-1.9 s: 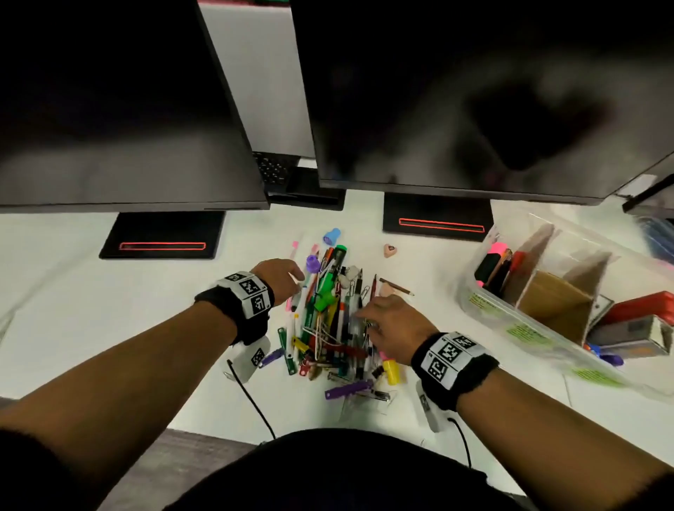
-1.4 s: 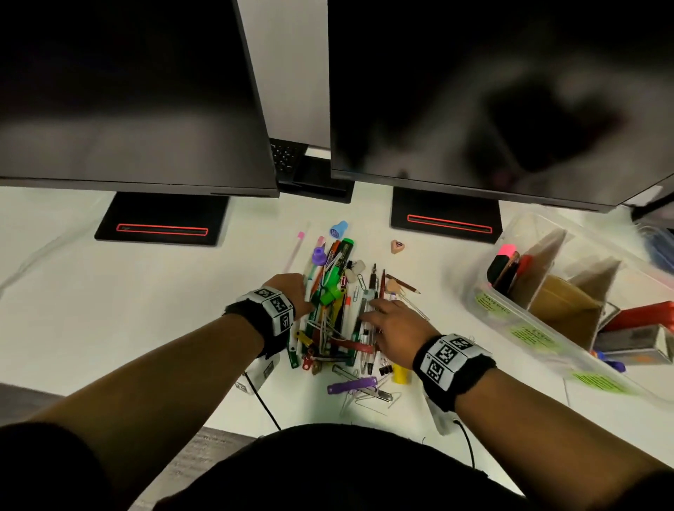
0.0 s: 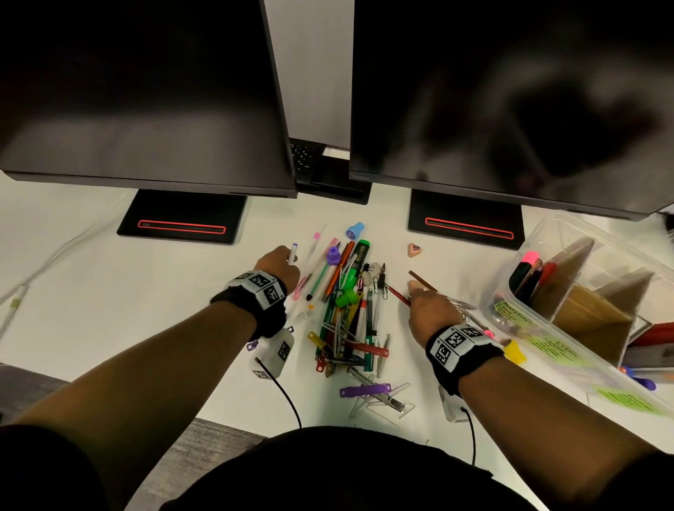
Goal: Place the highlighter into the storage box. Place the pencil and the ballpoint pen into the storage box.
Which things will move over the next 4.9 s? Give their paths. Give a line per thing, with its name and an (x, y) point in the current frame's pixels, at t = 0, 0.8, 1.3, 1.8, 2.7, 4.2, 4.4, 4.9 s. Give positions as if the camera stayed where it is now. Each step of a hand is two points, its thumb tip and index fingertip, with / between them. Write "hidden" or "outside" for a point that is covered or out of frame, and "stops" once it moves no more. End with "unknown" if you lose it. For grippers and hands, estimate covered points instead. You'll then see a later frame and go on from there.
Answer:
green highlighter: (355, 266) (355, 266) (355, 266) (355, 266) (368, 283) (516, 287) (520, 283) (520, 283)
red ballpoint pen: (398, 295) (393, 259) (379, 279) (377, 239) (365, 246) (523, 277) (525, 268) (525, 268)
bunch of white and pink pens: (294, 258) (319, 253) (321, 266) (319, 260) (330, 264) (529, 237) (542, 247) (542, 273)
left hand: (290, 266)/(292, 258) (319, 272)/(302, 254) (320, 281)/(309, 274) (315, 270)/(309, 272) (322, 280)/(314, 281) (539, 251)/(534, 257) (558, 260)/(536, 263) (549, 272)/(543, 264)
right hand: (421, 302)/(415, 282) (399, 276)/(403, 275) (382, 292)/(394, 293) (373, 256)/(380, 256) (355, 273)/(372, 271) (550, 260)/(542, 266) (587, 281)/(576, 278) (564, 316)/(557, 326)

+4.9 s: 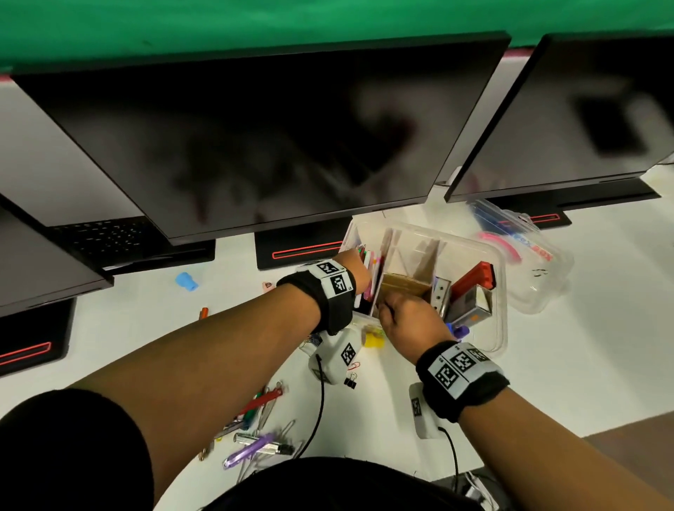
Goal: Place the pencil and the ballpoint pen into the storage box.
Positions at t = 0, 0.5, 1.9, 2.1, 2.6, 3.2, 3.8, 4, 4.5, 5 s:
purple stamp: (136, 343) (136, 343) (136, 343) (136, 343) (119, 344) (38, 352) stops
bunch of orange pens and pencils: (191, 342) (191, 342) (211, 327) (219, 333) (187, 334) (194, 360) (202, 347) (207, 352) (210, 352) (196, 340)
bunch of white, green and purple pens: hidden hidden (285, 334) (292, 324) (242, 383) (255, 367) (237, 367) (226, 386) (235, 382) (236, 383)
red paper fastener: (260, 400) (260, 400) (260, 400) (260, 400) (260, 400) (272, 388) (283, 399) stops
left hand: (362, 270)/(363, 264) (272, 288)/(280, 280) (205, 345)/(200, 339) (207, 360)/(198, 340) (174, 346)/(177, 346) (191, 380)/(182, 377) (204, 365)/(194, 365) (213, 372)/(199, 373) (207, 377)/(200, 376) (194, 353)/(189, 358)
right hand: (381, 304)/(383, 313) (326, 315)/(326, 318) (298, 344)/(296, 327) (305, 342)/(302, 323) (254, 380)/(247, 380) (276, 364)/(265, 361) (255, 361)/(244, 360) (233, 390)/(227, 376) (249, 380)/(238, 364) (251, 379)/(236, 361)

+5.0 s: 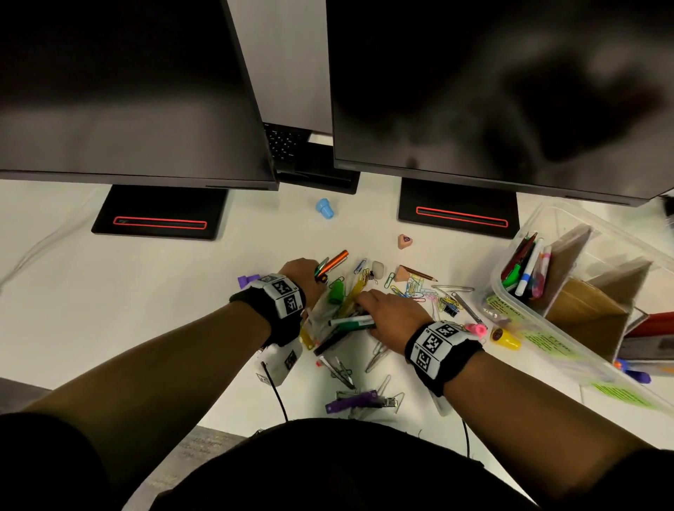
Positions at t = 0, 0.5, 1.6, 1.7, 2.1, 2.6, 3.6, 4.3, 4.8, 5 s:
bunch of orange pens and pencils: (327, 268) (308, 248) (292, 250) (307, 247) (325, 256) (317, 261) (328, 311) (452, 240) (530, 244) (543, 252)
bunch of white, green and purple pens: (354, 322) (363, 320) (364, 313) (370, 314) (375, 332) (374, 301) (408, 251) (563, 253) (532, 251) (531, 249)
left hand: (324, 279)/(317, 282) (318, 249)/(313, 250) (302, 234)/(309, 241) (316, 233)/(324, 242) (336, 242)/(344, 252) (338, 251)/(333, 267) (344, 318)/(340, 326) (480, 234)/(476, 249) (560, 244)/(554, 250) (564, 257)/(553, 225)
right hand: (370, 325)/(358, 301) (385, 322)/(372, 301) (389, 307)/(382, 301) (395, 310)/(389, 303) (400, 327)/(379, 321) (393, 308)/(390, 297) (406, 274)/(423, 273) (549, 250)/(541, 261) (564, 262)/(561, 258) (569, 292)/(558, 285)

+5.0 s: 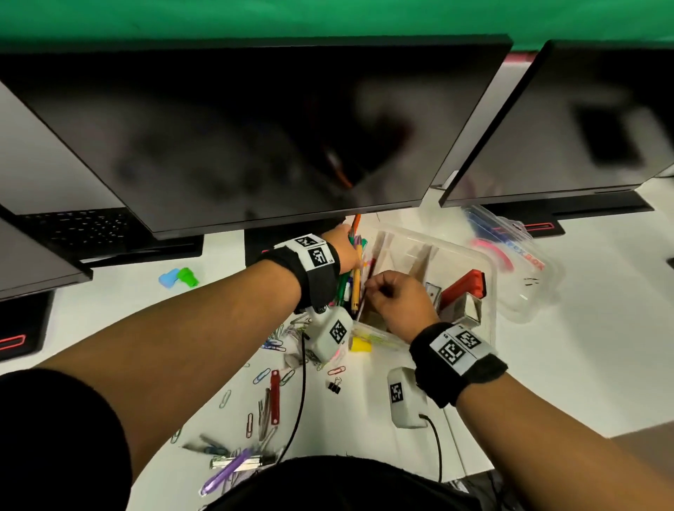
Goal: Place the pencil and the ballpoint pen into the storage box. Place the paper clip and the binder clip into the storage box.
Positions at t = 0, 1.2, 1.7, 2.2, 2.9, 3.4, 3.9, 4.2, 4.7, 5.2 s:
blue stamp: (168, 278) (168, 278) hidden hidden hidden (262, 275) hidden hidden hidden hidden
green stamp: (187, 277) (187, 277) (193, 284) (198, 290) (192, 303) (257, 268) (387, 294) (379, 302) (367, 316) (367, 316)
yellow stamp: (360, 345) hidden hidden (353, 377) (302, 359) (375, 302) (401, 308) hidden hidden hidden
pink stamp: hidden hidden (352, 348) (363, 357) (371, 315) (378, 280) (380, 296) (382, 305) (384, 320) (384, 320)
left hand: (364, 264)/(355, 239) (226, 323)/(231, 312) (185, 279)/(193, 253) (193, 303)/(197, 280) (189, 310)/(187, 313) (262, 282)/(264, 270) (394, 307)/(397, 272) (327, 288)/(338, 277) (257, 338)/(270, 332) (258, 323)/(265, 315)
right hand: (372, 292)/(363, 289) (335, 357)/(320, 346) (367, 371)/(333, 344) (358, 393)/(341, 358) (293, 367)/(293, 348) (363, 312)/(366, 292) (407, 315)/(403, 294) (366, 309)/(360, 306) (287, 363)/(279, 356) (284, 339)/(280, 328)

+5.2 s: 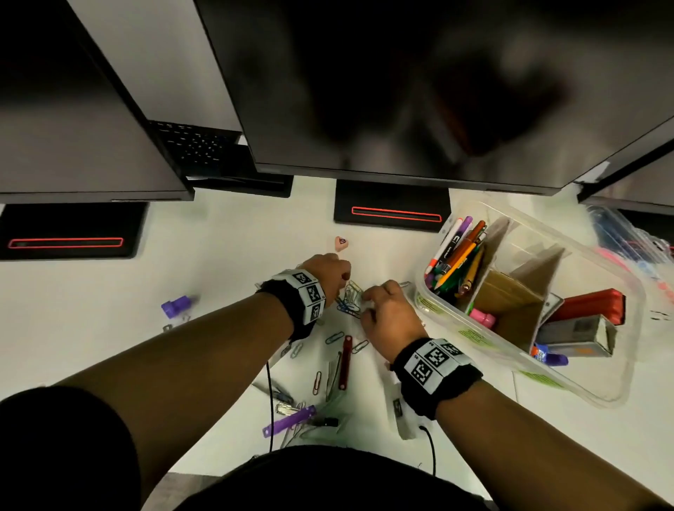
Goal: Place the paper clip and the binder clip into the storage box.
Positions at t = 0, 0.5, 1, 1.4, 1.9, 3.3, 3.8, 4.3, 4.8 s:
purple stamp: (176, 307) (177, 311) (178, 316) (255, 263) (510, 284) hidden hidden hidden hidden
purple paper fastener: (290, 420) (290, 420) (290, 420) (290, 420) (290, 420) (290, 420) (293, 407) (320, 334) (320, 334)
red paper fastener: (345, 362) (345, 362) (345, 362) (345, 362) (345, 362) (345, 362) (345, 362) (379, 322) hidden
small white eraser: (312, 275) (312, 275) (312, 275) (312, 275) (312, 275) (312, 275) (291, 272) (269, 268) (245, 264)
left hand: (339, 284)/(345, 276) (229, 272)/(242, 275) (182, 321)/(173, 308) (260, 271)/(252, 260) (512, 296)/(510, 276) (288, 285)/(298, 283) (307, 287)/(325, 276) (298, 280)/(303, 274) (247, 261)/(254, 259)
right hand: (366, 307)/(361, 295) (346, 259)/(331, 230) (329, 275)/(330, 264) (343, 280)/(336, 263) (522, 315)/(522, 295) (361, 360)/(345, 350) (317, 406)/(310, 397) (378, 326)/(377, 299) (320, 333)/(315, 311)

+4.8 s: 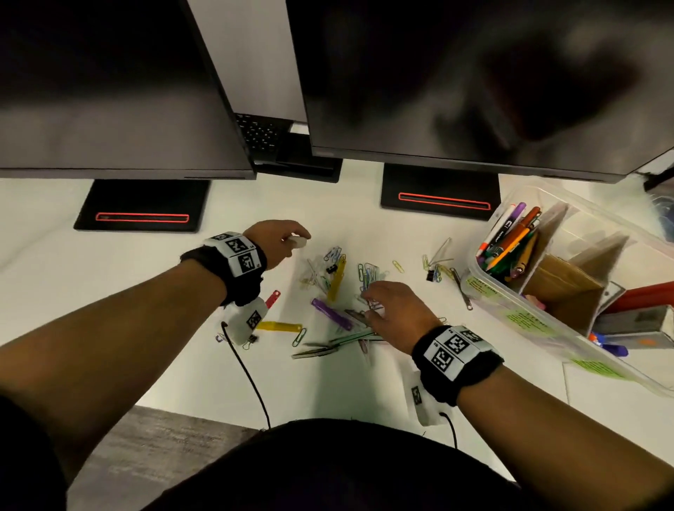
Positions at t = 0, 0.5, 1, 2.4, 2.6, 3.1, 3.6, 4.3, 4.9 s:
purple paper fastener: (332, 314) (351, 308) (371, 302) (370, 302) (370, 299) (370, 309) (372, 314) (375, 294) (365, 280)
red paper fastener: hidden hidden hidden (406, 337) (392, 326) hidden hidden hidden hidden
yellow paper fastener: (279, 327) (279, 327) (341, 319) hidden hidden (349, 326) stops
red paper fastener: (271, 301) (271, 301) (347, 299) hidden hidden hidden hidden hidden hidden
small white eraser: (298, 241) (222, 299) hidden hidden hidden hidden hidden hidden hidden
left hand: (301, 238)/(306, 237) (227, 310)/(220, 294) (324, 300)/(319, 287) (371, 339)/(369, 329) (363, 335)/(356, 331) (364, 297)/(371, 285) (365, 315)/(374, 301) (372, 295)/(371, 291) (363, 279)/(365, 293)
right hand: (367, 310)/(362, 290) (336, 326)/(323, 313) (377, 315)/(365, 306) (401, 318)/(406, 314) (392, 329)/(408, 328) (425, 307)/(427, 307) (400, 319)/(398, 310) (434, 295)/(422, 284) (429, 275)/(423, 265)

